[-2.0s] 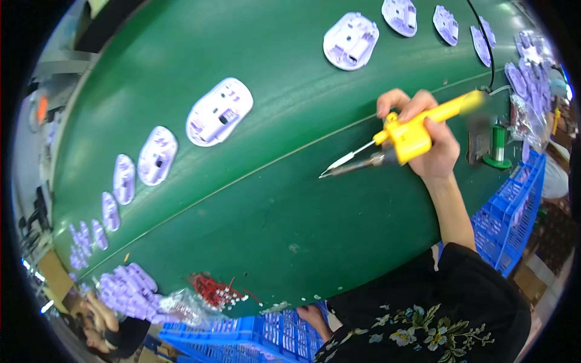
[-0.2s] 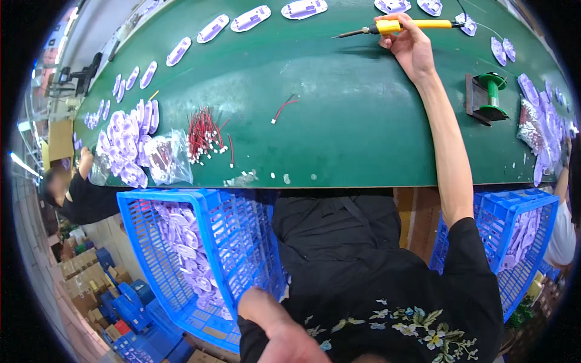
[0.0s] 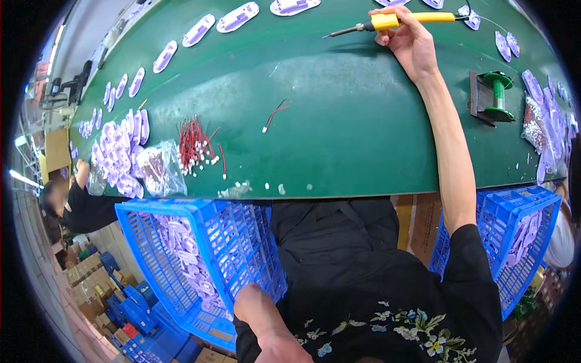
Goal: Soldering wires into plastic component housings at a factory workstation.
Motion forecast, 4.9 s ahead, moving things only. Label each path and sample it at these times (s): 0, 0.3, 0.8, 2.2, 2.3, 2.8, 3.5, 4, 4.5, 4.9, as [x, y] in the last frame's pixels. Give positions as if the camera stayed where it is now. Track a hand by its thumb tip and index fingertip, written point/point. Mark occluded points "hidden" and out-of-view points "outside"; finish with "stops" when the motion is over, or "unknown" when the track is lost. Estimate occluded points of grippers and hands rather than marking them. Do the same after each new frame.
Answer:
yellow soldering iron: [386, 22] [385, 25] [386, 26] [441, 26] [443, 28] [412, 68] [400, 78] [395, 81] [390, 82] [389, 84]
lavender plastic mouse housing: [295, 5] [295, 5] [305, 6] [360, 37] [347, 67] [330, 113] stops
red and black wire with white connector: [273, 114] [273, 114] [273, 114] hidden hidden [276, 120] [325, 149] stops
left hand: outside [260, 323]/[271, 334] [289, 13]/[292, 1] [345, 45]/[341, 36] [330, 80]/[332, 66] [275, 122]/[269, 121] [330, 147]/[327, 145] [330, 146]/[322, 144] stops
right hand: [400, 12]/[380, 12] [402, 14]/[384, 15] [392, 12]/[378, 15] [463, 19]/[421, 5] [471, 24]/[428, 6] [426, 47]/[403, 50] [410, 63]/[392, 60] [404, 63]/[387, 64] [396, 66]/[382, 66] [395, 68]/[381, 66]

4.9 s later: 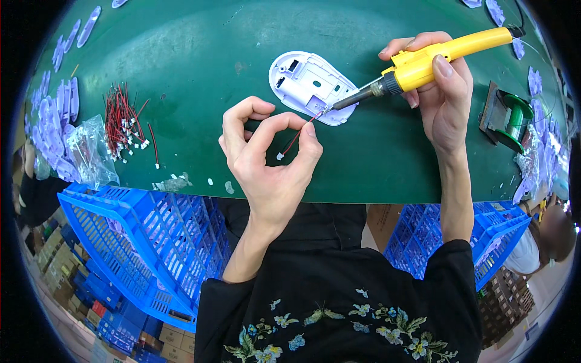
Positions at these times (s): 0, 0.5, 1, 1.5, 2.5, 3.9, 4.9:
yellow soldering iron: [415, 70] [417, 70] [415, 73] [437, 66] [457, 59] [429, 53] [451, 51]
lavender plastic mouse housing: [313, 87] [313, 87] [313, 87] [313, 87] [335, 109] [339, 117] [338, 116]
red and black wire with white connector: [299, 134] [299, 133] [299, 133] [299, 133] [288, 108] [298, 99] [298, 98]
left hand: [308, 133]/[298, 125] [308, 132]/[298, 125] [302, 128]/[293, 127] [303, 129]/[294, 126] [302, 103]/[297, 100] [310, 97]/[309, 91] [311, 94]/[310, 89]
right hand: [436, 55]/[409, 42] [439, 57]/[412, 41] [439, 60]/[411, 43] [461, 55]/[432, 38] [483, 51]/[451, 37] [451, 37]/[427, 32] [474, 45]/[449, 33]

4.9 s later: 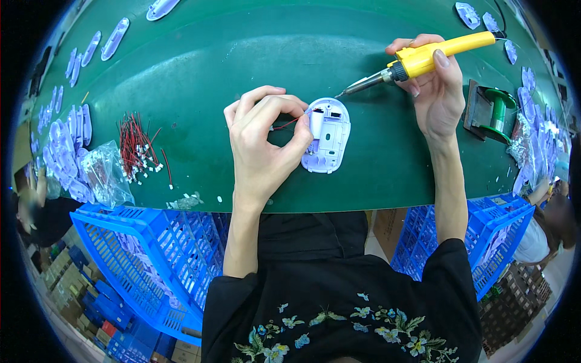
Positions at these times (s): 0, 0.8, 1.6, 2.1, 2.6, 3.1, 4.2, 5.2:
yellow soldering iron: [418, 61] [432, 75] [434, 92] [425, 85] [393, 74] [384, 77] [379, 79] [397, 72]
lavender plastic mouse housing: [325, 135] [129, 274] hidden hidden hidden hidden hidden hidden
lavender plastic mouse housing: hidden outside [344, 22] [287, 112] stops
red and black wire with white connector: [168, 168] [168, 168] [168, 168] [168, 168] [271, 154] [283, 151] stops
left hand: [300, 119]/[298, 114] [119, 295]/[116, 293] [331, 34]/[333, 21] [171, 171]/[160, 172] [264, 163]/[261, 153] [290, 149]/[279, 145] [287, 148]/[279, 146] [293, 149]/[283, 146]
right hand: [438, 51]/[415, 44] [446, 67]/[429, 51] [450, 86]/[423, 64] [448, 70]/[416, 61] [410, 58]/[390, 55] [398, 58]/[379, 56] [390, 62]/[376, 57] [418, 57]/[396, 50]

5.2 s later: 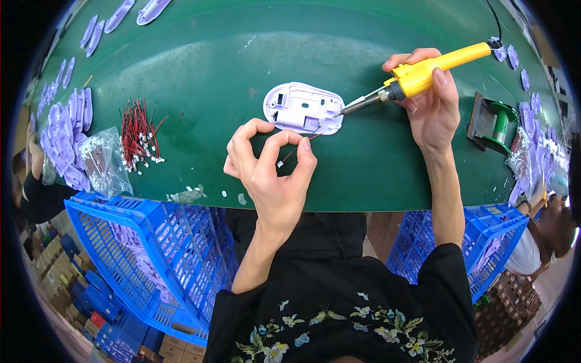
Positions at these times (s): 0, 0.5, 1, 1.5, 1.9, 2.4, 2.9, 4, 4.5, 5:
yellow soldering iron: [414, 79] [414, 82] [394, 86] [395, 86] [405, 82] [413, 84] [419, 85] [370, 75] [367, 80] [363, 82]
lavender plastic mouse housing: [304, 109] [304, 109] [304, 109] [304, 109] [304, 109] [304, 109] [304, 119] [302, 145] stops
red and black wire with white connector: [298, 146] [294, 146] [295, 146] [296, 145] [296, 146] [313, 142] [311, 158] [275, 157] [274, 162] [272, 161]
left hand: [304, 146]/[295, 142] [297, 144]/[289, 140] [296, 144]/[289, 140] [299, 143]/[290, 139] [304, 145]/[294, 140] [302, 153]/[307, 141] [302, 168]/[306, 156] [283, 148]/[276, 149] stops
right hand: [435, 66]/[414, 57] [436, 69]/[413, 59] [411, 72]/[395, 64] [410, 72]/[394, 62] [424, 68]/[403, 61] [432, 70]/[410, 60] [439, 73]/[415, 61] [388, 53]/[366, 55] [382, 59]/[364, 60] [377, 59]/[360, 59]

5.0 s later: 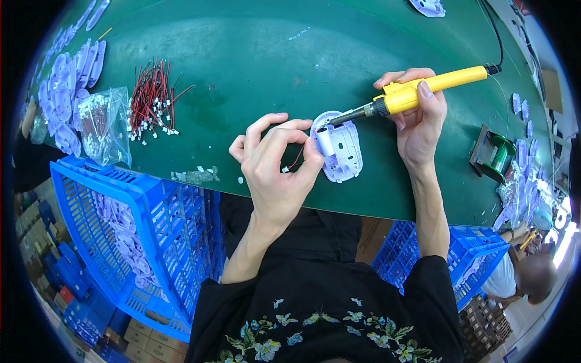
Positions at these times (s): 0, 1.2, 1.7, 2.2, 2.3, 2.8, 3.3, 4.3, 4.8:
yellow soldering iron: [402, 98] [399, 100] [400, 100] [404, 98] [412, 97] [456, 103] [512, 132] [491, 140] [476, 124]
lavender plastic mouse housing: [337, 147] [336, 147] hidden hidden hidden [339, 143] [184, 203] hidden hidden
lavender plastic mouse housing: hidden hidden hidden hidden hidden hidden [476, 29] [447, 62] [339, 109]
right hand: [420, 82]/[402, 77] [419, 83]/[400, 78] [418, 85]/[400, 78] [422, 85]/[404, 75] [429, 87]/[410, 76] [475, 104]/[448, 75] [522, 138]/[513, 117] [505, 148]/[486, 117] [495, 116]/[473, 107]

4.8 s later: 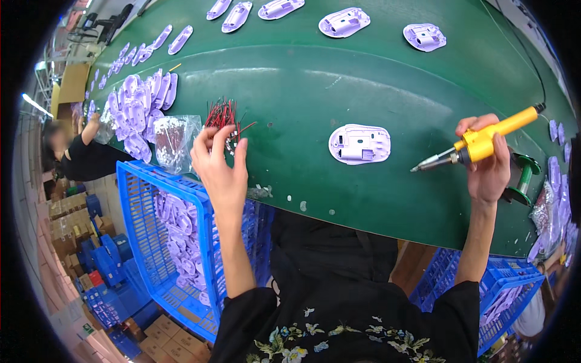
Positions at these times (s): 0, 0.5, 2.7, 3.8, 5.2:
yellow soldering iron: [481, 143] [440, 128] [428, 130] [451, 134] [431, 136]
lavender plastic mouse housing: [360, 144] [360, 144] [360, 144] [387, 180] [382, 180]
right hand: [498, 131]/[477, 128] [449, 123]/[439, 113] [433, 122]/[427, 112] [469, 119]/[449, 115] [443, 123]/[428, 117]

